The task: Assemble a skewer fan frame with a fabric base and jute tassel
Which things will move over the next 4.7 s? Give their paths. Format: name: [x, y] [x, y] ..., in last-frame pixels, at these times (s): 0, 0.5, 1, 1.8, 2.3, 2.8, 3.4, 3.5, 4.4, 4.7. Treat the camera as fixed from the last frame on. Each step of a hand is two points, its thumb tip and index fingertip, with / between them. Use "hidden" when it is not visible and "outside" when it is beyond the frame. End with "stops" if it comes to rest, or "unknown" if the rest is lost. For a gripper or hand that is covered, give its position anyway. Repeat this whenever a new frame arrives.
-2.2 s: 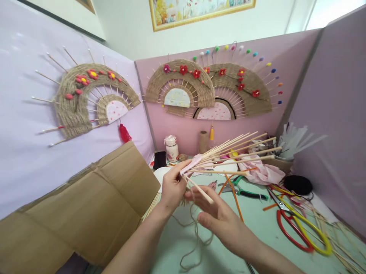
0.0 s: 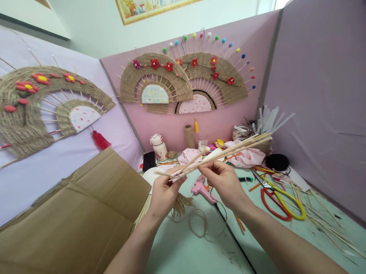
skewer fan frame with pink fabric base and jute tassel: [188, 167] [186, 171] [185, 170] [170, 163] [175, 164] [178, 164] [177, 164] [177, 164] [180, 165] [180, 166]
length of jute twine: [198, 221] [199, 221] [198, 221] [186, 223] [184, 223] [186, 223] [186, 224] [185, 224] stops
left hand: [186, 174]/[188, 167] [187, 178]/[186, 169] [184, 175]/[184, 169] [174, 169]/[172, 159] [178, 173]/[178, 161] [177, 174]/[180, 162] [178, 173]/[179, 162] [178, 173]/[180, 161] [179, 172]/[185, 162] [178, 174]/[184, 162]
right hand: [198, 164]/[203, 172] [197, 167]/[202, 176] [196, 168]/[197, 177] [181, 175]/[178, 176] [178, 173]/[176, 174] [178, 174]/[179, 175] [179, 175]/[177, 174] [180, 174]/[177, 173] [183, 170]/[182, 172] [180, 173]/[180, 173]

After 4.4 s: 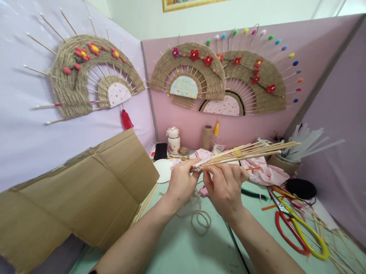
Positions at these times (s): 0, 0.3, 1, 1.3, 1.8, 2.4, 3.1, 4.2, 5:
skewer fan frame with pink fabric base and jute tassel: [201, 162] [201, 163] [202, 160] [203, 159] [196, 155] [199, 157] [197, 163] stops
left hand: [197, 168]/[205, 160] [195, 170]/[204, 160] [199, 170]/[204, 157] [200, 167]/[205, 158] [190, 160]/[197, 152] [196, 163]/[198, 152] [189, 157]/[196, 157] [192, 160]/[199, 154] [201, 166]/[206, 157]

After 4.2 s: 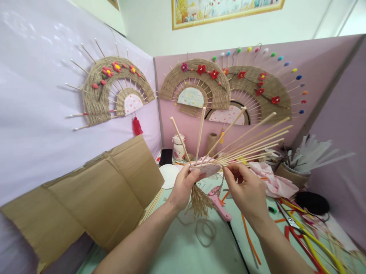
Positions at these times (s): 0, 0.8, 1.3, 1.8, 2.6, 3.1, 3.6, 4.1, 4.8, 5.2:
skewer fan frame with pink fabric base and jute tassel: [205, 168] [204, 170] [204, 170] [208, 167] [210, 167] [208, 166] [196, 163] [179, 154] [181, 155] [195, 158]
length of jute twine: [205, 230] [206, 229] [205, 229] [206, 231] [206, 231] [206, 231] [206, 231] [207, 226] [206, 222] [205, 221]
left hand: [200, 167]/[206, 161] [208, 172]/[213, 164] [207, 174]/[212, 162] [206, 171]/[209, 163] [207, 171]/[210, 164] [204, 169]/[206, 163] [195, 161]/[193, 161] [183, 155]/[176, 153] [175, 152]/[178, 152] [198, 163]/[195, 157]
right hand: [225, 168]/[225, 171] [211, 184]/[205, 172] [210, 186]/[204, 176] [211, 195]/[207, 196] [212, 200]/[210, 203] [213, 192]/[212, 189] [213, 198]/[208, 196] [220, 177]/[215, 179] [205, 178]/[204, 180] [221, 164]/[213, 167]

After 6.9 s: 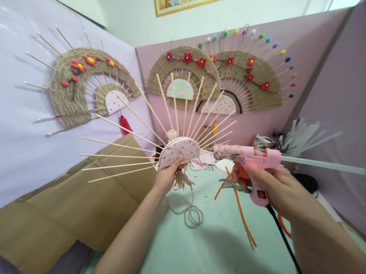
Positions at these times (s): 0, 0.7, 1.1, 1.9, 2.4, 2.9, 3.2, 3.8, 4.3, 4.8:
skewer fan frame with pink fabric base and jute tassel: [179, 151] [186, 163] stops
pink hot glue gun: hidden hidden hidden [230, 181] [231, 181] [233, 179] [234, 178] [240, 174] [243, 172] [246, 170]
left hand: [182, 156]/[176, 149] [194, 165]/[195, 159] [196, 166]/[196, 160] [193, 164]/[195, 157] [194, 164]/[196, 159] [194, 164]/[196, 160] [194, 164]/[196, 159] [194, 164]/[196, 157] [193, 164]/[196, 159] [193, 164]/[195, 160]
right hand: [241, 166]/[237, 180] [228, 178]/[223, 188] [225, 186]/[219, 189] [227, 185]/[234, 200] [226, 184]/[227, 195] [226, 182]/[224, 191] [227, 181]/[221, 186] [230, 181]/[232, 194] [232, 181]/[232, 191] [235, 174]/[239, 190]

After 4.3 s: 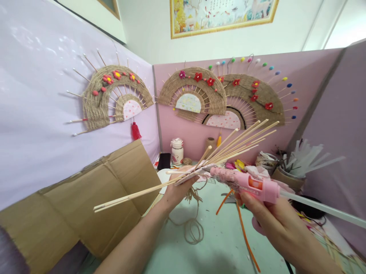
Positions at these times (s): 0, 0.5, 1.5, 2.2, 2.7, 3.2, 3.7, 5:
skewer fan frame with pink fabric base and jute tassel: [191, 173] [191, 173] [191, 172] [192, 171] [189, 166] [179, 157] [190, 171] [205, 177]
pink hot glue gun: [250, 185] [253, 183] [256, 178] [257, 176] [248, 177] [213, 203] [230, 206] [230, 206]
length of jute twine: [193, 230] [193, 230] [194, 229] [194, 229] [194, 230] [193, 228] [196, 227] [203, 230]
left hand: [199, 174]/[202, 170] [198, 174]/[201, 170] [197, 174]/[200, 169] [197, 173]/[199, 173] [193, 170]/[191, 160] [181, 163]/[177, 155] [197, 172]/[199, 167] [206, 180]/[207, 179]
right hand: [238, 194]/[237, 205] [241, 187]/[244, 204] [244, 185]/[240, 194] [246, 182]/[244, 195] [235, 182]/[231, 185] [215, 208]/[217, 201] [206, 188]/[205, 179] [231, 171]/[228, 174]

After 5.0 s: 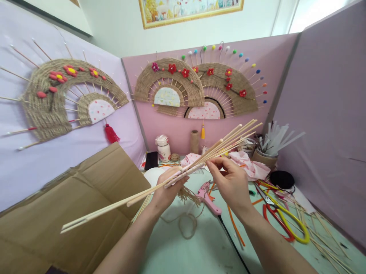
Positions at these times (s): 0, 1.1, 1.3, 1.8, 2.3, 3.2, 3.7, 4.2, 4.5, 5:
skewer fan frame with pink fabric base and jute tassel: [186, 172] [180, 164] [182, 166] [184, 169] [185, 170] [186, 169] [183, 169] [186, 169] [188, 169] [189, 171]
left hand: [188, 175]/[190, 173] [182, 169]/[179, 164] [187, 172]/[185, 164] [191, 176]/[192, 170] [191, 177]/[191, 167] [191, 174]/[187, 167] [191, 177]/[189, 167] [191, 175]/[187, 167] [193, 176]/[190, 170] [194, 176]/[190, 170]
right hand: [209, 162]/[207, 165] [213, 162]/[211, 157] [199, 175]/[198, 159] [194, 178]/[193, 161] [191, 178]/[193, 160] [207, 170]/[213, 147] [193, 182]/[185, 165] [210, 169]/[211, 156] [206, 164]/[207, 161] [210, 164]/[204, 157]

